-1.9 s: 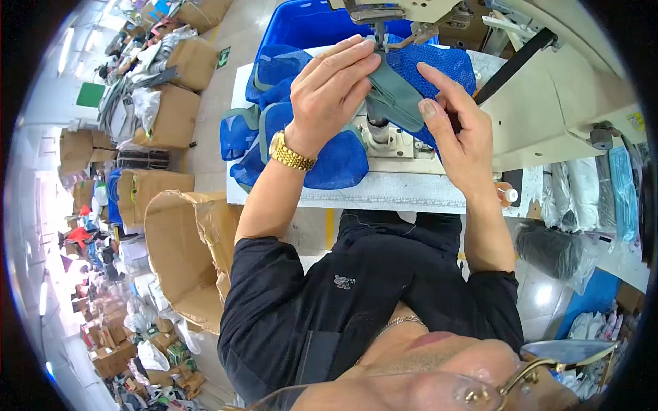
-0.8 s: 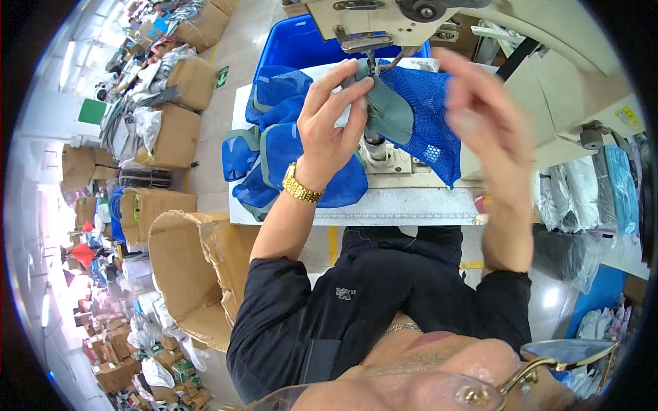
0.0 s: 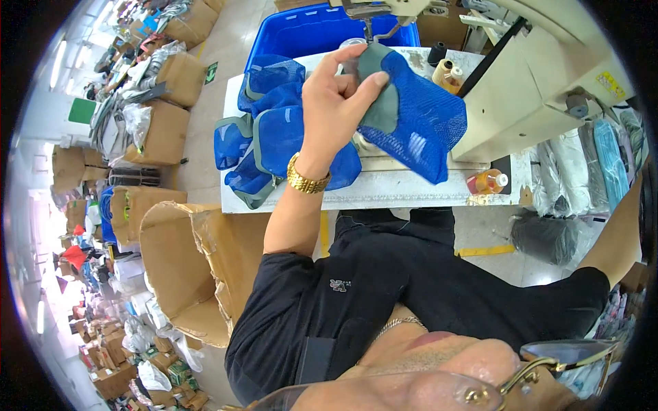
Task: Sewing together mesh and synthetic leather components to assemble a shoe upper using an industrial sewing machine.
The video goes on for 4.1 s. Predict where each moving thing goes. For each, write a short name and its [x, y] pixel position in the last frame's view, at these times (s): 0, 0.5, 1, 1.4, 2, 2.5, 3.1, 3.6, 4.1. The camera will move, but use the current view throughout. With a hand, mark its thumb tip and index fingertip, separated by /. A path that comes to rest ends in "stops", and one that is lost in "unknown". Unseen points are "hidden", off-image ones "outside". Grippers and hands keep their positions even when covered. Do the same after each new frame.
blue mesh pouch with gray-green trim: [409, 111] [369, 164] [345, 188] [352, 173] [356, 173] [355, 182] [356, 189] [365, 190] [394, 216]
left hand: [380, 81]/[361, 53] [350, 167]/[347, 163] [330, 172]/[319, 169] [316, 168]/[316, 152] [340, 164]/[337, 148] [360, 167]/[353, 154] [359, 172]/[349, 157] [346, 195]/[342, 181] [375, 227]/[373, 230]

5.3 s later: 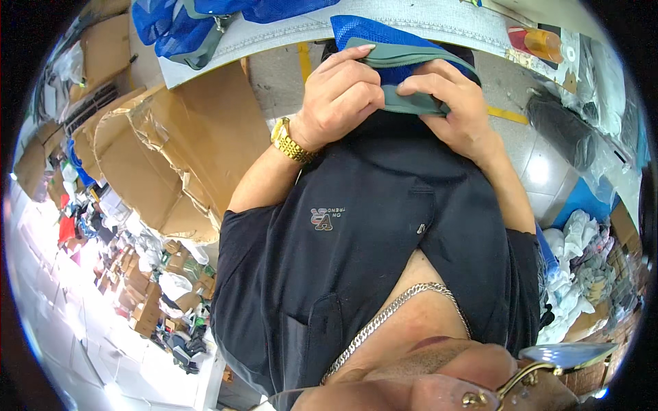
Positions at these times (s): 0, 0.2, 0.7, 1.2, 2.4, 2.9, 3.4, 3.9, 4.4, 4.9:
blue mesh pouch with gray-green trim: [401, 64] [402, 61] [405, 59] [409, 46] [387, 30] [397, 38] [401, 40] stops
thread snips: hidden hidden hidden hidden outside [466, 12] [400, 59] stops
left hand: [379, 84]/[372, 96] [379, 86]/[373, 98] [379, 83]/[373, 95] [367, 67]/[364, 72] [321, 32]/[333, 31] [348, 41]/[356, 39] [363, 40]/[368, 41] [366, 41]/[370, 42] [365, 43]/[370, 44] [368, 46]/[375, 44]
right hand: [416, 108]/[400, 87] [416, 110]/[398, 87] [417, 113]/[421, 98] [430, 93]/[439, 87] outside [465, 9]/[458, 0] [399, 68]/[397, 51] [404, 69]/[397, 48] [404, 70]/[396, 51] [393, 74]/[394, 68]

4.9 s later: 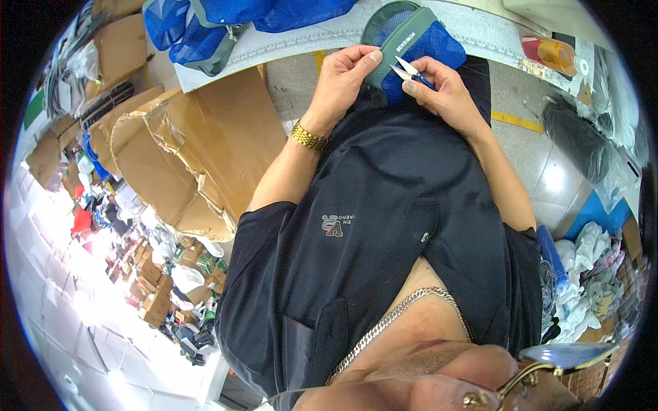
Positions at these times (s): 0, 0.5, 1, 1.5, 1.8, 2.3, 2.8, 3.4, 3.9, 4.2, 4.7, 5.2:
blue mesh pouch with gray-green trim: [413, 49] [414, 49] [414, 51] [414, 51] [412, 49] [413, 52] [413, 51] [414, 52] [413, 52] [413, 51] [407, 49] [375, 44]
thread snips: [413, 74] [414, 75] [420, 74] [420, 75] [417, 74] [417, 79] [417, 79] [416, 80] [416, 81] [416, 79] [441, 67] [438, 51]
left hand: [378, 57]/[386, 54] [379, 57]/[387, 52] [382, 55]/[389, 50] [383, 56]/[389, 51] [380, 57]/[386, 50] [380, 57]/[387, 52] [381, 58]/[386, 50] [384, 59]/[387, 52] [383, 58]/[390, 53] [381, 59]/[388, 53] [387, 85]/[377, 69] [380, 87]/[389, 89]
right hand: [403, 86]/[404, 79] [404, 83]/[410, 69] [413, 84]/[411, 66] [413, 84]/[412, 66] [410, 81]/[412, 64] [408, 86]/[410, 72] [409, 87]/[408, 72] [409, 88]/[408, 73] [406, 89]/[404, 77] [408, 86]/[409, 70] [409, 75]/[424, 76] [419, 57]/[427, 79]

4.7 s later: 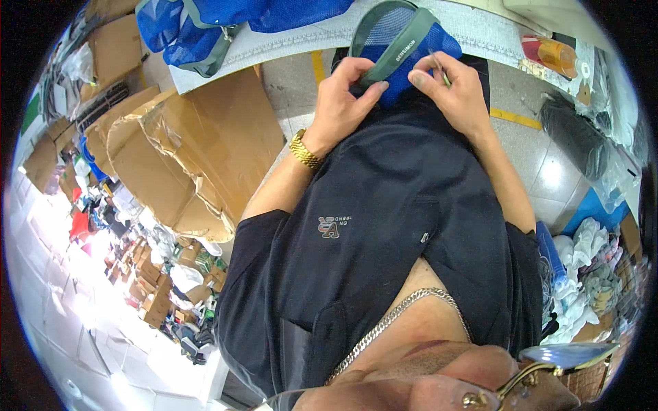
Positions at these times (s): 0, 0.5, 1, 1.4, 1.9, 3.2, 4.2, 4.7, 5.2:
blue mesh pouch with gray-green trim: [405, 49] [372, 44] [365, 46] [365, 45] [371, 45] [408, 33] [387, 69] [393, 62] [400, 63]
thread snips: [440, 68] [437, 52] [410, 80] [410, 79] hidden [431, 66] [437, 66] [444, 71] [449, 68]
left hand: [385, 86]/[375, 69] [378, 88]/[387, 91] [374, 89]/[382, 92] [374, 90]/[385, 91] [383, 91]/[387, 93] [398, 71]/[411, 47] [386, 48]/[387, 56] [373, 29]/[385, 23] [401, 58]/[403, 66]
right hand: [407, 77]/[422, 77] [418, 58]/[425, 80] [399, 92]/[410, 70] [400, 92]/[411, 70] [409, 81]/[404, 80] [413, 72]/[423, 78] [424, 71]/[428, 88] [424, 75]/[432, 86] [427, 74]/[428, 83]

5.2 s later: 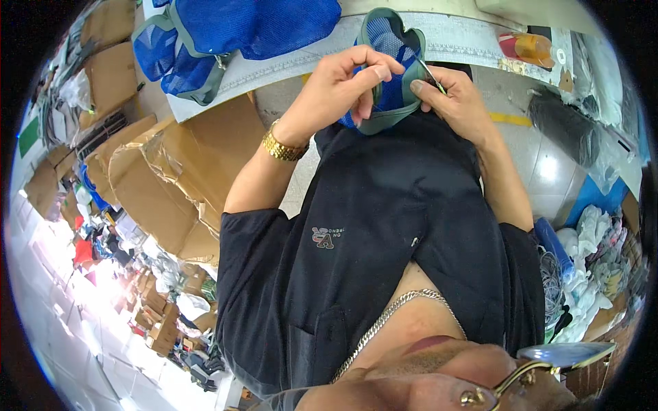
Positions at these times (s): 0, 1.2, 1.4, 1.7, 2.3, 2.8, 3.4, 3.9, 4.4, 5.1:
blue mesh pouch with gray-green trim: [385, 78] [383, 86] [382, 86] [384, 87] [385, 89] [385, 90] [385, 85] [369, 68] [378, 65] [375, 72]
thread snips: [432, 77] [400, 79] [400, 85] [399, 86] [411, 69] [401, 85] [407, 77] [453, 67] [428, 55] [431, 77]
left hand: [385, 74]/[388, 81] [352, 69]/[367, 74] [349, 71]/[364, 73] [355, 74]/[368, 74] [356, 74]/[368, 76] [369, 77]/[378, 78] [363, 66]/[360, 65] [346, 62]/[333, 43] [378, 103]/[384, 97] [388, 99]/[383, 90]
right hand: [411, 86]/[414, 94] [392, 91]/[400, 80] [391, 97]/[398, 85] [391, 97]/[394, 82] [409, 74]/[401, 81] [400, 87]/[399, 70] [386, 83]/[392, 76] [433, 70]/[432, 63] [402, 63]/[408, 78] [404, 92]/[409, 101]

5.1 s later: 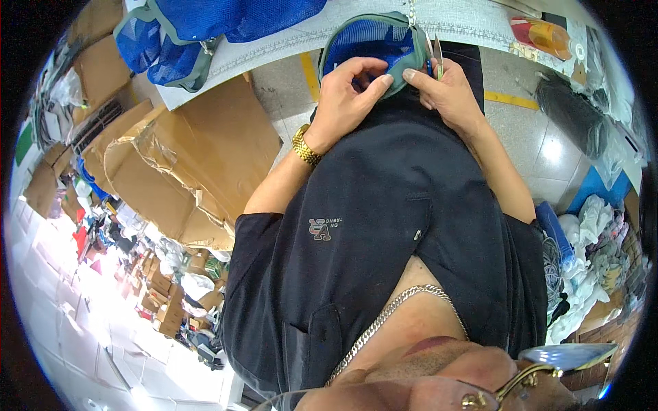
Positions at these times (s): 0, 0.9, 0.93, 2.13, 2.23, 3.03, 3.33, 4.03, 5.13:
thread snips: [435, 59] [427, 61] [426, 60] [435, 38] [435, 31] [403, 49] [403, 48] [415, 53] [410, 50]
left hand: [387, 80]/[382, 71] [383, 83]/[383, 77] [382, 83]/[381, 77] [398, 73]/[390, 52] [379, 59]/[379, 56] [357, 38]/[369, 46] [360, 39]/[371, 51] [373, 50]/[382, 53] [366, 45]/[374, 41]
right hand: [405, 74]/[411, 83] [400, 77]/[402, 75] [399, 77]/[402, 74] [429, 46]/[405, 52] [434, 46]/[418, 45] [389, 62]/[400, 45] [389, 62]/[399, 44] [399, 59]/[396, 27] [391, 55]/[399, 31]

